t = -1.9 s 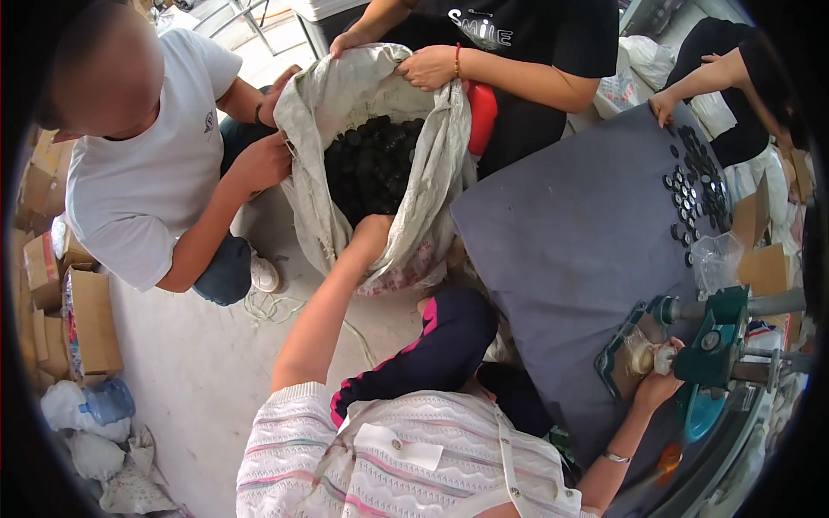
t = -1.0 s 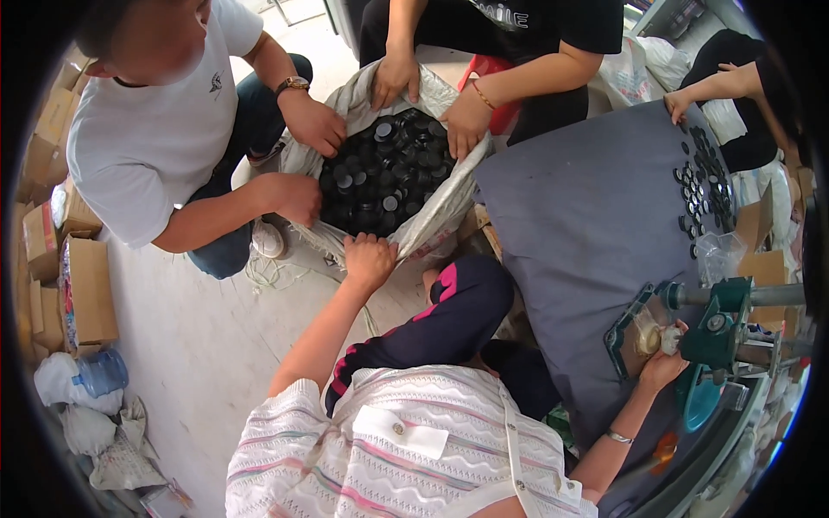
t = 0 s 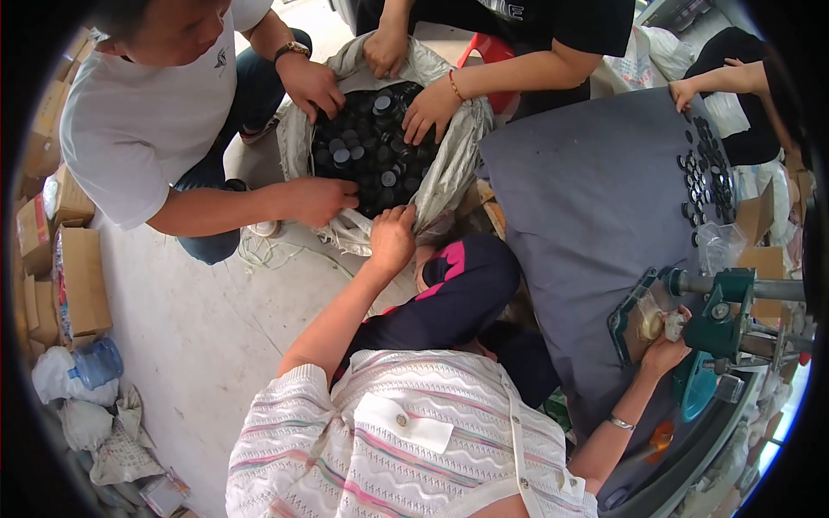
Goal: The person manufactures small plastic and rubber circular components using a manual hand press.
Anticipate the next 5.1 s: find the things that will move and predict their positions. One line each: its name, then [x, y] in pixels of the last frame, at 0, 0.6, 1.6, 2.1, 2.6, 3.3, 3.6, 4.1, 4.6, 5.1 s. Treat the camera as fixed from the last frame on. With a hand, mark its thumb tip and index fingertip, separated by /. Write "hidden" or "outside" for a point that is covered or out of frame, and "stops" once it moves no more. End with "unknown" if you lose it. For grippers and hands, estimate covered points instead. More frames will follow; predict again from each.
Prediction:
press lever with red knob: [771, 356] [771, 356] [771, 356] [771, 356] [771, 356] [771, 356] [771, 356] [771, 356] [761, 386] [674, 410]
small black disc wheel: hidden hidden hidden [567, 181] [587, 209] [608, 241] [642, 309] stops
left hand: [407, 225]/[412, 208] [402, 224]/[412, 204] [548, 182]/[556, 155] [561, 198]/[577, 142] [575, 224]/[607, 175] [598, 254]/[617, 234] [632, 320]/[652, 304] [636, 325]/[650, 304] [635, 331]/[654, 310] [634, 332]/[659, 307]
right hand: [689, 322]/[681, 308] [686, 321]/[682, 307] [680, 317]/[676, 307] [673, 313]/[670, 302] [674, 312]/[670, 299] [685, 325]/[683, 318] [697, 358]/[701, 350] unknown

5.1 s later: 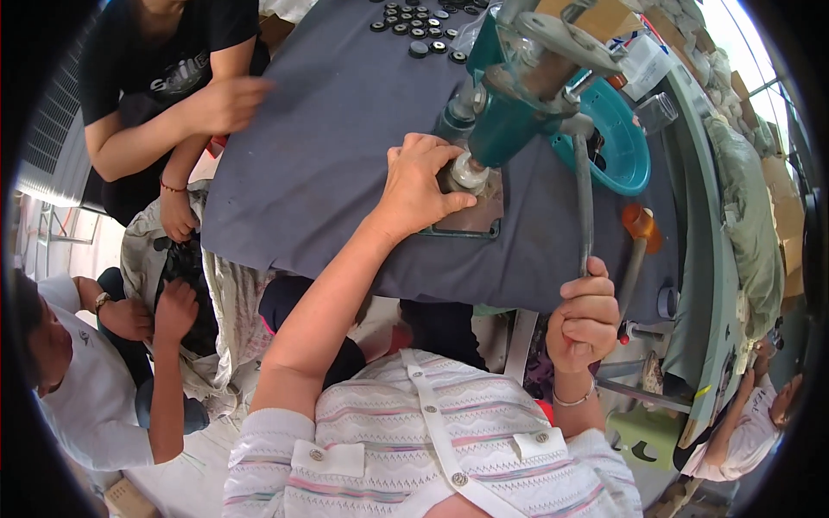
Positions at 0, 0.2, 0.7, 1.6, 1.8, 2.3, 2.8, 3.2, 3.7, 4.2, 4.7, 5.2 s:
press lever with red knob: [586, 220] [579, 212] [631, 66] [609, 68] [586, 55] [599, 59] [606, 67] [605, 72] stops
small black disc wheel: [452, 180] [448, 179] [450, 173] [374, 217] [313, 235] [175, 296] hidden hidden hidden hidden hidden hidden
small black disc wheel: hidden hidden hidden [327, 145] [327, 145] [327, 145] [327, 145] [327, 145] hidden hidden hidden [461, 185]
left hand: [468, 202]/[463, 156] [462, 203]/[457, 156] [468, 191]/[461, 156] [348, 232]/[395, 201] [291, 254]/[323, 213] [185, 283]/[169, 281] [258, 242]/[252, 229] [313, 204]/[311, 190] [324, 203]/[322, 190] [333, 205]/[331, 192] [362, 225]/[361, 210] [446, 200]/[437, 168]

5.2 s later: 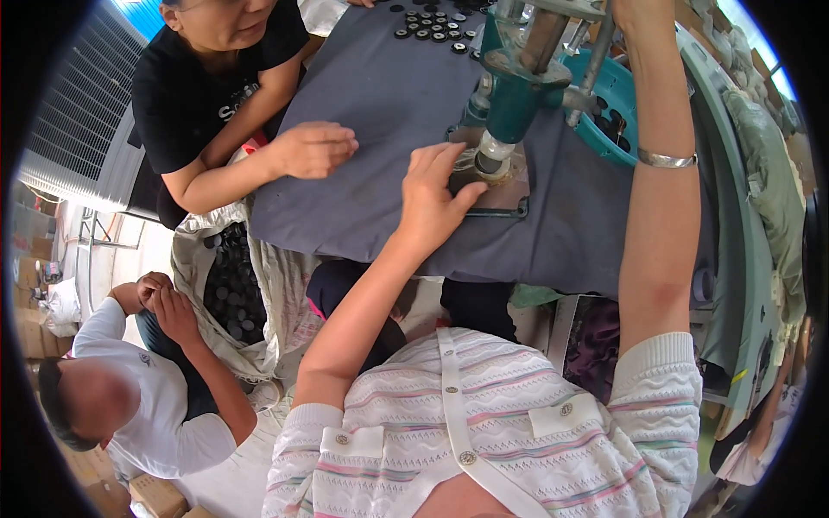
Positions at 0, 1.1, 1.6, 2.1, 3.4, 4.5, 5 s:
press lever with red knob: [598, 52] [596, 185] [625, 119] [616, 39] [610, 40] [613, 34] [613, 34]
small black disc wheel: [486, 163] [478, 165] [470, 167] [437, 166] hidden [193, 268] hidden
left hand: [477, 183]/[466, 153] [493, 184]/[481, 139] [496, 180]/[483, 140] [453, 176]/[446, 154] [284, 181]/[312, 151] [357, 178]/[387, 169] [371, 177]/[394, 170]

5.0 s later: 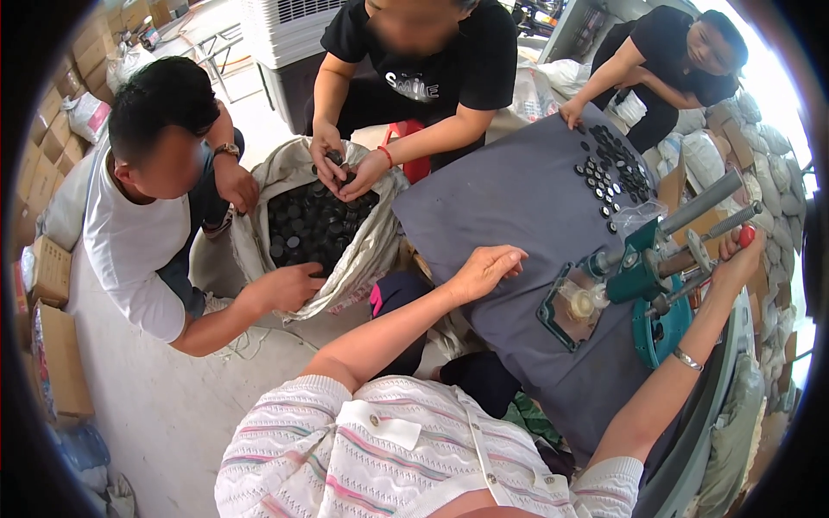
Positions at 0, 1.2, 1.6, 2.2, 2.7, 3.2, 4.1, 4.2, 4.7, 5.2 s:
left hand: [516, 251]/[525, 258] [521, 258]/[527, 260] [521, 259]/[526, 260] [525, 262]/[532, 262] [523, 260]/[528, 260] [524, 262]/[530, 259] [528, 271]/[531, 262] [525, 270]/[528, 263] [523, 275]/[527, 264] [515, 275]/[525, 265]

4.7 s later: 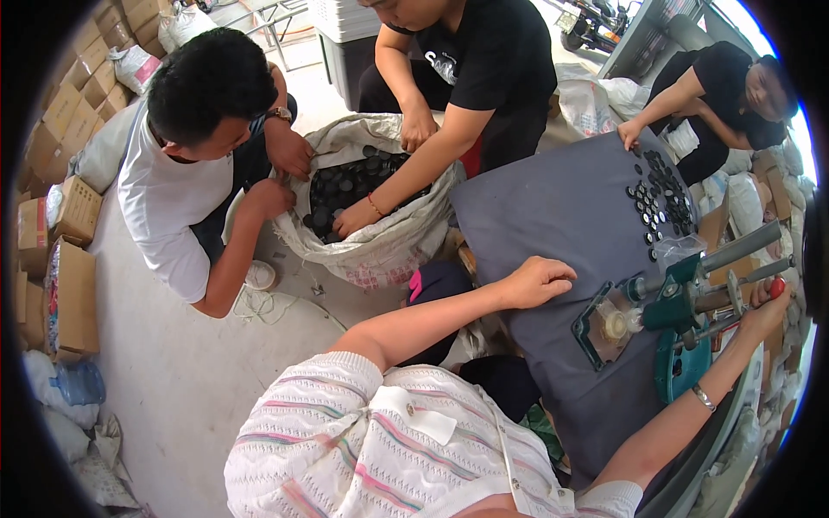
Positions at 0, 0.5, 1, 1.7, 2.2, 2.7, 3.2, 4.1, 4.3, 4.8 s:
left hand: [568, 285]/[573, 275] [560, 284]/[571, 275] [570, 299]/[578, 290] [566, 295]/[575, 285] [565, 293]/[574, 283] [563, 296]/[571, 287] [461, 246]/[473, 232] [406, 251]/[413, 240] [411, 253]/[418, 244] [418, 259]/[425, 250]
right hand: [787, 281]/[776, 276] [789, 281]/[777, 267] [788, 301]/[781, 292] [786, 285]/[776, 284] [783, 293]/[775, 287] [786, 284]/[777, 274] stops

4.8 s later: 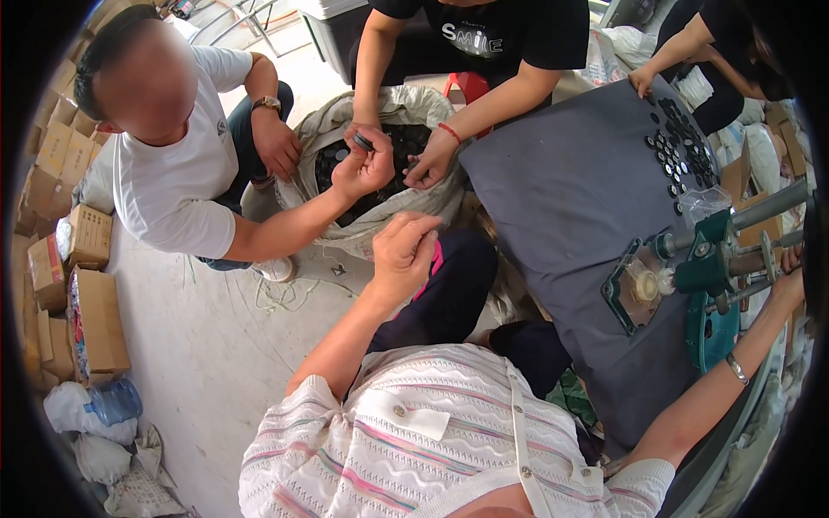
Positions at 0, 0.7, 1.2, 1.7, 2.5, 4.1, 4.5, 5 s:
small black disc wheel: hidden hidden hidden hidden hidden [578, 223] [562, 229] [635, 270]
left hand: [431, 233]/[436, 223] [467, 247]/[475, 237] [480, 263]/[486, 252] [489, 269]/[492, 253] [489, 267]/[492, 252] [576, 228]/[584, 217] [564, 237]/[590, 206] [627, 281]/[662, 237]

